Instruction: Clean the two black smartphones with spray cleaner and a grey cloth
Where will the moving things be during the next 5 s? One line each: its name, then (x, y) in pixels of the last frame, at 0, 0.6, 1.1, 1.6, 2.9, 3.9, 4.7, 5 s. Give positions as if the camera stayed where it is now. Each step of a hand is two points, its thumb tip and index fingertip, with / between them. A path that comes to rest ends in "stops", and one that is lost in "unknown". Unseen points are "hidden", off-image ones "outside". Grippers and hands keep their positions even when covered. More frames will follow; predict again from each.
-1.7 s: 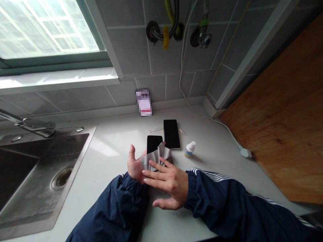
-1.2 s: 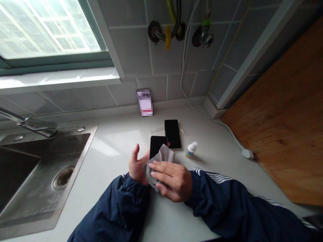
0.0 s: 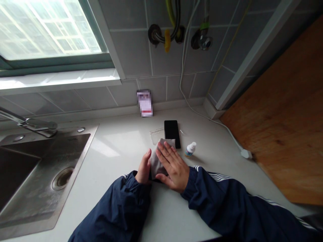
black smartphone: (159, 161) (161, 153) (160, 166) (160, 166) (160, 158) (159, 164) stops
left hand: (151, 148)/(165, 144) (147, 146)/(164, 147) (150, 147)/(164, 142) (149, 147)/(164, 142) (142, 146)/(163, 144) (143, 146)/(164, 142) stops
right hand: (155, 176)/(156, 150) (153, 185)/(151, 158) (159, 167)/(162, 144) (160, 166)/(164, 143) (156, 191)/(152, 156) (158, 173)/(159, 148) (159, 170)/(161, 146) (159, 168)/(162, 145)

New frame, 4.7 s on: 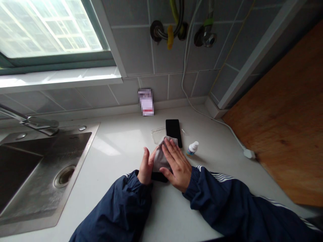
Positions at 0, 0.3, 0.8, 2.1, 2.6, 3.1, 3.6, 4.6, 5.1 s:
black smartphone: (161, 165) (162, 165) (162, 165) (161, 160) (162, 156) (162, 155) (161, 165) (158, 159) (155, 153)
left hand: (146, 145)/(165, 141) (147, 145)/(164, 141) (147, 145)/(164, 141) (146, 145)/(164, 142) (146, 146)/(165, 144) (146, 147)/(162, 146) (149, 148)/(165, 143) (142, 144)/(161, 137) (137, 144)/(155, 137)
right hand: (160, 169)/(163, 145) (161, 167)/(164, 144) (160, 168)/(163, 144) (156, 178)/(157, 152) (155, 187)/(153, 157) (155, 182)/(153, 157) (160, 170)/(162, 146) (161, 166)/(166, 143) (155, 182)/(155, 155)

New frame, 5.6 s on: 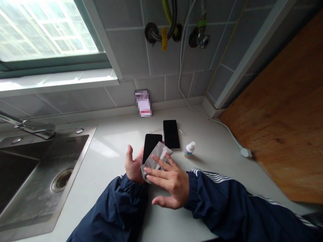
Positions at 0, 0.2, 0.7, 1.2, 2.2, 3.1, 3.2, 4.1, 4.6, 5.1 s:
black smartphone: (152, 151) (151, 151) (155, 151) (159, 165) (154, 158) (148, 153) (148, 153) (151, 153) (153, 151) (155, 159)
grey cloth: (156, 161) (155, 163) (157, 159) (164, 150) (162, 146) (152, 162) (152, 164) (153, 163) (153, 163) (157, 156)
left hand: (131, 144)/(155, 139) (131, 144)/(155, 141) (133, 146)/(158, 142) (142, 150)/(163, 147) (140, 145)/(155, 138) (134, 144)/(150, 140) unknown
right hand: (152, 204)/(146, 177) (153, 209)/(145, 183) (153, 193)/(145, 171) (162, 164)/(165, 141) (159, 167)/(160, 146) (159, 184)/(149, 174) (159, 186)/(149, 175) (159, 173)/(157, 169) (155, 184)/(149, 164) (156, 176)/(154, 151)

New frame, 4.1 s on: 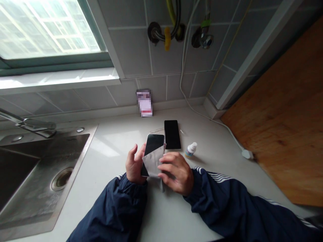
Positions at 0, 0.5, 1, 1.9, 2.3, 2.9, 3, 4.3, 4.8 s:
black smartphone: (152, 153) (154, 152) (156, 160) (156, 157) (151, 149) (151, 149) (152, 149) (159, 165) (155, 158)
grey cloth: (154, 163) (154, 163) (158, 156) (158, 158) (154, 166) (152, 166) (151, 166) (167, 151) (163, 150)
left hand: (139, 144)/(155, 138) (139, 144)/(154, 140) (144, 145)/(158, 141) (140, 144)/(156, 141) (131, 144)/(152, 139) (129, 146)/(153, 141) (129, 145)/(153, 140) (154, 161)/(161, 143) (142, 148)/(155, 139)
right hand: (160, 173)/(159, 170) (156, 184)/(150, 164) (158, 176)/(156, 152) (153, 182)/(152, 156) (151, 200)/(146, 170) unknown

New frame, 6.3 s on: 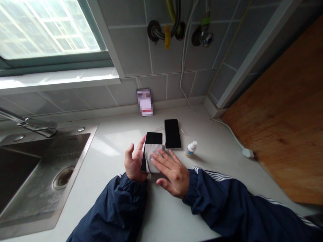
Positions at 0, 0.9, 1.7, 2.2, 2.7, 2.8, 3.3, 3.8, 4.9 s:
black smartphone: (151, 152) (156, 162) (157, 164) (159, 163) (159, 155) (157, 155) (157, 152) (159, 160) (160, 166)
grey cloth: (154, 158) (160, 154) (162, 151) (162, 154) (159, 159) (158, 160) (157, 161) (160, 156) (166, 149)
left hand: (135, 142)/(148, 135) (142, 144)/(158, 140) (142, 144)/(159, 142) (141, 145)/(158, 144) (133, 145)/(155, 142) (132, 145)/(154, 142) (133, 143)/(155, 140) (138, 144)/(156, 142) (145, 144)/(163, 141)
right hand: (156, 185)/(151, 161) (157, 176)/(157, 150) (155, 179)/(152, 155) (151, 192)/(148, 162) (150, 206)/(144, 173) (150, 208)/(143, 174) (151, 202)/(143, 176) (152, 187)/(148, 163) (156, 174)/(159, 147)

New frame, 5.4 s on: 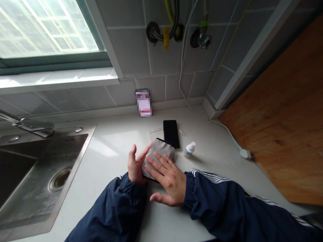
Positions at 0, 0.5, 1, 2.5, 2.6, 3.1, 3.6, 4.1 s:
black smartphone: (157, 159) (158, 154) (158, 164) (159, 156) (159, 155) (154, 152) (154, 152) (157, 160)
grey cloth: (158, 158) (157, 161) (162, 152) (158, 159) (157, 161) (156, 161) (156, 162) (160, 154)
left hand: (137, 144)/(155, 142) (134, 144)/(154, 142) (142, 145)/(161, 144) (136, 145)/(154, 144) (135, 145)/(153, 144) (131, 145)/(150, 140) (132, 145)/(149, 141) (142, 146)/(157, 141)
right hand: (148, 202)/(145, 166) (148, 209)/(142, 175) (153, 181)/(150, 157) (148, 201)/(144, 169) (147, 205)/(143, 172) (148, 209)/(141, 175) (148, 206)/(141, 176) (152, 187)/(149, 160)

